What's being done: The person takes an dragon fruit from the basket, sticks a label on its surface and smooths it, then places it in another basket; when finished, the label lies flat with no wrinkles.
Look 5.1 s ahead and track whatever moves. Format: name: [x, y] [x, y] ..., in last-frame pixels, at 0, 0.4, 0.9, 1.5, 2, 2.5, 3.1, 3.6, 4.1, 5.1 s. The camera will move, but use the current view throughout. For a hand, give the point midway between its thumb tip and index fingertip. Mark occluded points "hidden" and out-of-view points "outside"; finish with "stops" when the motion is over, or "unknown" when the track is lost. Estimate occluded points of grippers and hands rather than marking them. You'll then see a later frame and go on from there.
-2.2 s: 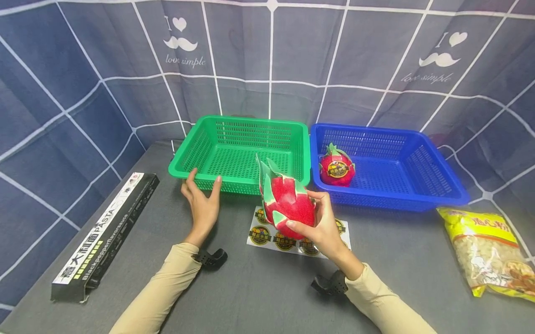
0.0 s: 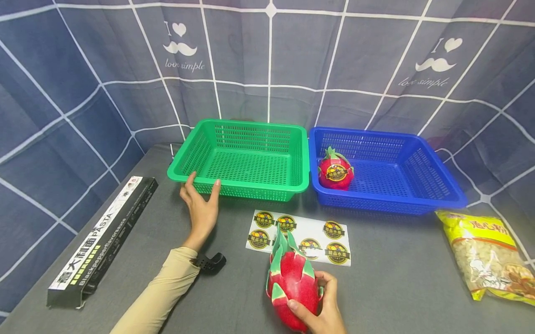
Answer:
right hand: [303, 290] [304, 285] [313, 277] [330, 243] [347, 230] [346, 225] [341, 222] [339, 225] [341, 227] [338, 232]

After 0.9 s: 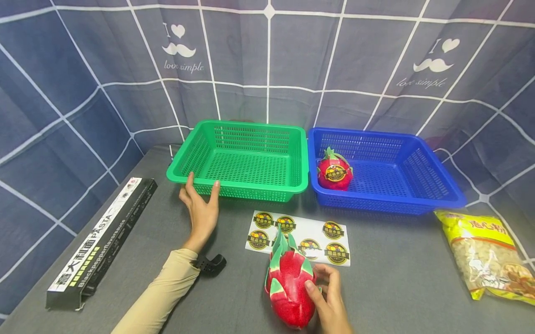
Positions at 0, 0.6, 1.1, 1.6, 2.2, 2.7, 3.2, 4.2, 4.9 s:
left hand: [200, 178] [209, 189] [262, 219] [265, 232] [265, 233] unknown
right hand: [312, 277] [330, 243] [347, 230] [345, 225] [340, 223] [338, 225] [340, 228] [337, 232] [336, 234]

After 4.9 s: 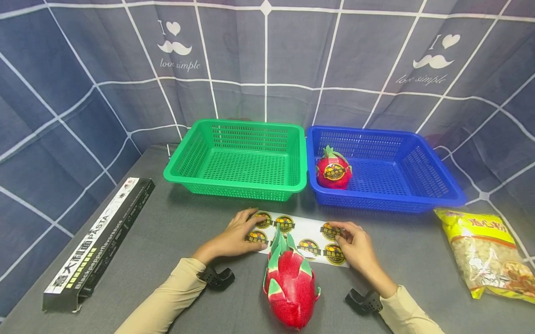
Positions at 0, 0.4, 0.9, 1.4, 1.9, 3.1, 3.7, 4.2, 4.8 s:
red dragon fruit with green tips: [291, 287] [291, 287] [291, 287] [291, 287] [291, 287] [292, 287] [293, 287] [293, 262] [293, 252]
round black and yellow label sticker: [330, 231] [330, 232] [328, 235] [323, 243] [317, 256] [309, 275] [310, 275] [314, 268] [315, 266]
right hand: [335, 233] [335, 233] [327, 237] [317, 245] [313, 258] [303, 279] [304, 277] [310, 265] [307, 262]

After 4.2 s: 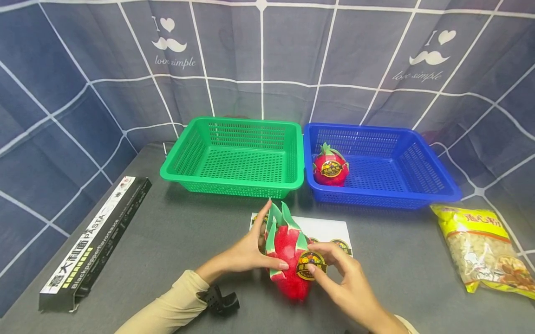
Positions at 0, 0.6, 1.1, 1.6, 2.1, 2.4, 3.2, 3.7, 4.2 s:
red dragon fruit with green tips: [290, 260] [291, 249] [292, 250] [293, 250] [291, 247] [295, 245] [298, 247] stops
right hand: [307, 262] [304, 259] [301, 262] [300, 263] [303, 257] [307, 251] [305, 250] [304, 251] [309, 246]

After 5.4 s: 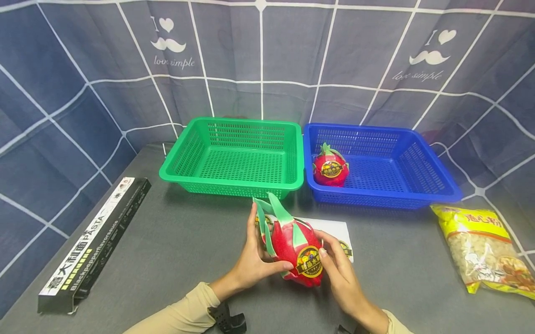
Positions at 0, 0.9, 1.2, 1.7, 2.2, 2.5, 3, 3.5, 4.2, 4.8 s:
red dragon fruit with green tips: [296, 251] [296, 253] [299, 257] [302, 268] [305, 278] [305, 280] [306, 277] [311, 272] [332, 249] [366, 218]
round black and yellow label sticker: [310, 262] [309, 263] [311, 270] [312, 285] [312, 302] [311, 304] [311, 302] [317, 299] [338, 276] [368, 243]
left hand: [270, 234] [270, 234] [273, 237] [282, 244] [287, 252] [290, 257] [293, 261] [292, 255] [287, 243] [283, 214]
right hand: [316, 243] [316, 246] [313, 244] [309, 251] [304, 267] [303, 271] [304, 272] [309, 266] [337, 242] [378, 211]

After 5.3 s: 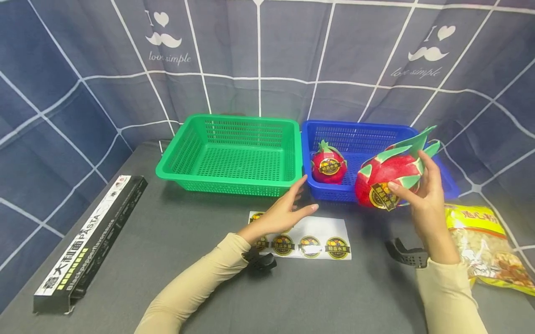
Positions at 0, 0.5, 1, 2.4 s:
red dragon fruit with green tips: [388, 179] [379, 153] [374, 157] [365, 172]
round black and yellow label sticker: [385, 196] [376, 162] [373, 160] [358, 174]
left hand: [310, 191] [318, 178] stops
right hand: [406, 169] [393, 136] [383, 138] [371, 151]

